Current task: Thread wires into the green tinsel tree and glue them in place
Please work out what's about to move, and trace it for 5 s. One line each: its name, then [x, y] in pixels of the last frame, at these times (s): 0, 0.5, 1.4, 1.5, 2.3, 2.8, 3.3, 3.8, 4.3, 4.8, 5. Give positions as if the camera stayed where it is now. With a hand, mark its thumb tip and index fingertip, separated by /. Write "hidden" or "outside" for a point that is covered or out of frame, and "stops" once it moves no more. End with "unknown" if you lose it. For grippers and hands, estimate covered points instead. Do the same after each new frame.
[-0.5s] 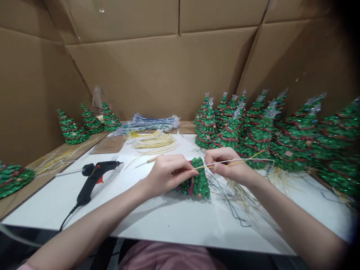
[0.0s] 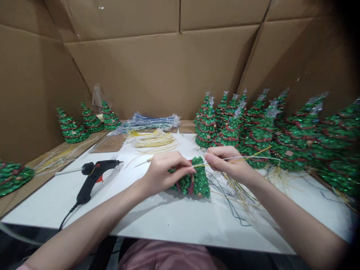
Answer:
left hand: [194, 171]/[190, 170] [189, 165]/[188, 164] [186, 168]/[187, 166] [187, 168]/[188, 165] [189, 172]/[192, 171] [189, 173]/[191, 171] [191, 171]/[190, 171] [191, 172]/[193, 168] [189, 172]/[192, 171] [186, 167]/[187, 164] [193, 169]/[192, 166]
right hand: [203, 155]/[219, 170] [202, 155]/[218, 169] [202, 158]/[220, 171] [202, 157]/[220, 171] [201, 166]/[215, 175] [199, 168]/[212, 178] [200, 168]/[213, 178] [200, 167]/[211, 178] [199, 167]/[211, 177] [202, 162]/[213, 174] [200, 164]/[212, 175]

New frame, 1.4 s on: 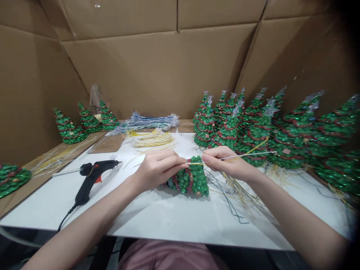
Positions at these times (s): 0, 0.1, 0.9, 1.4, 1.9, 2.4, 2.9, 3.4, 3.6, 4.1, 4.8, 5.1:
yellow and white wire pair: [228, 157] [228, 158] [229, 161] [231, 161] [231, 162] [230, 161] [231, 162] [229, 162] [229, 162] [223, 156] [190, 119] [207, 147]
left hand: [185, 167]/[186, 165] [185, 167]/[187, 164] [188, 171]/[190, 169] [188, 172]/[190, 170] [190, 170]/[189, 170] [189, 170]/[192, 167] [188, 171]/[191, 170] [185, 166]/[186, 163] [191, 168]/[191, 165] [187, 160]/[184, 164] [172, 145]/[171, 146] [173, 148]/[175, 145]
right hand: [201, 157]/[219, 169] [201, 156]/[219, 169] [199, 165]/[214, 174] [198, 167]/[210, 177] [199, 167]/[212, 177] [198, 166]/[210, 177] [198, 166]/[210, 176] [200, 161]/[212, 173] [199, 162]/[210, 173] [204, 154]/[212, 167] [212, 144]/[210, 160] [208, 146]/[204, 153]

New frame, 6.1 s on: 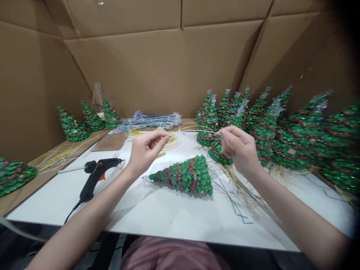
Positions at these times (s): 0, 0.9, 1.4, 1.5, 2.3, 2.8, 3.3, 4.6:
yellow and white wire pair: [198, 129] [198, 135] [198, 137] [198, 137] [202, 142] [202, 140] [202, 143] [201, 150]
left hand: [169, 139]/[169, 140] [170, 141]/[170, 143] [172, 140]/[172, 142] [171, 140]/[171, 142] [198, 142]/[194, 146] [197, 139]/[198, 139] [198, 142]/[199, 143] [202, 152]/[201, 153]
right hand: [222, 132]/[218, 136] [211, 138]/[214, 148] [210, 140]/[218, 152] [211, 138]/[220, 152] [209, 140]/[221, 153] [209, 141]/[215, 153] [207, 144]/[210, 157] [203, 150]/[211, 161]

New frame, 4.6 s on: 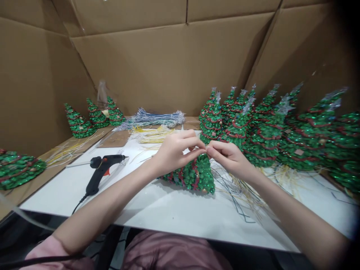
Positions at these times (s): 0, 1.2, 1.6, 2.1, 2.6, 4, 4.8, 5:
yellow and white wire pair: [204, 149] [169, 157] [169, 158] [170, 159] [176, 163] [166, 161] stops
left hand: [205, 150]/[203, 151] [179, 161]/[179, 163] [177, 163]/[176, 165] [177, 163]/[178, 166] [183, 167]/[182, 170] [170, 166]/[171, 169] [168, 164]/[170, 167] [167, 166]/[169, 169]
right hand: [206, 149]/[214, 160] [208, 189]/[194, 158] [208, 194]/[193, 156] [205, 183]/[195, 155] [203, 178]/[195, 154] [207, 173]/[197, 146] [210, 187]/[196, 155] [211, 186]/[196, 155]

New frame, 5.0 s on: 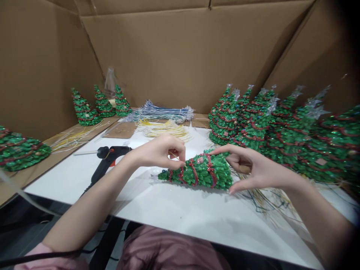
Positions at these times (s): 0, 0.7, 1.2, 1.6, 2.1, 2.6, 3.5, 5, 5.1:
green tinsel tree with red garland: [201, 172] [203, 175] [202, 176] [203, 181] [201, 179] [200, 178] [203, 178] [196, 177] [196, 177]
yellow and white wire pair: [175, 156] [177, 155] [178, 157] [179, 159] [181, 159] [185, 160] [189, 163] [193, 165] [194, 165]
left hand: [179, 163]/[181, 167] [183, 162]/[183, 166] [185, 165]/[186, 168] [183, 165]/[185, 169] [189, 167]/[189, 169] [193, 167]/[193, 171] [199, 174]/[193, 173] [190, 165]/[193, 163] [192, 166]/[195, 165]
right hand: [227, 189]/[211, 154] [230, 193]/[212, 154] [232, 193]/[213, 156] [234, 194]/[209, 155] [226, 189]/[209, 156] [241, 160]/[228, 162] [226, 170]/[229, 176] [221, 170]/[224, 178] [221, 170]/[224, 178]

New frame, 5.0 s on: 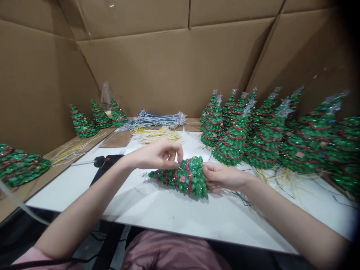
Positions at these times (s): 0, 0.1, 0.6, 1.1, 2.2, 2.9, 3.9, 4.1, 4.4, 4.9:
yellow and white wire pair: [180, 167] [181, 166] [177, 168] [180, 168] [181, 170] [175, 169] [175, 172] [176, 172] [179, 173] [179, 175]
left hand: [178, 167]/[180, 165] [179, 168]/[182, 166] [173, 162]/[175, 162] [178, 166]/[182, 162] [179, 169]/[182, 165] [165, 171]/[167, 163] [171, 174]/[167, 173] [172, 171]/[168, 172] [176, 172]/[172, 174] [177, 172]/[174, 178]
right hand: [202, 169]/[209, 177] [202, 169]/[209, 177] [202, 169]/[210, 177] [201, 169]/[206, 178] [201, 172]/[202, 178] [201, 175]/[200, 181] [202, 177]/[203, 181] [203, 177]/[203, 181] [203, 178]/[202, 181] [204, 181]/[207, 184]

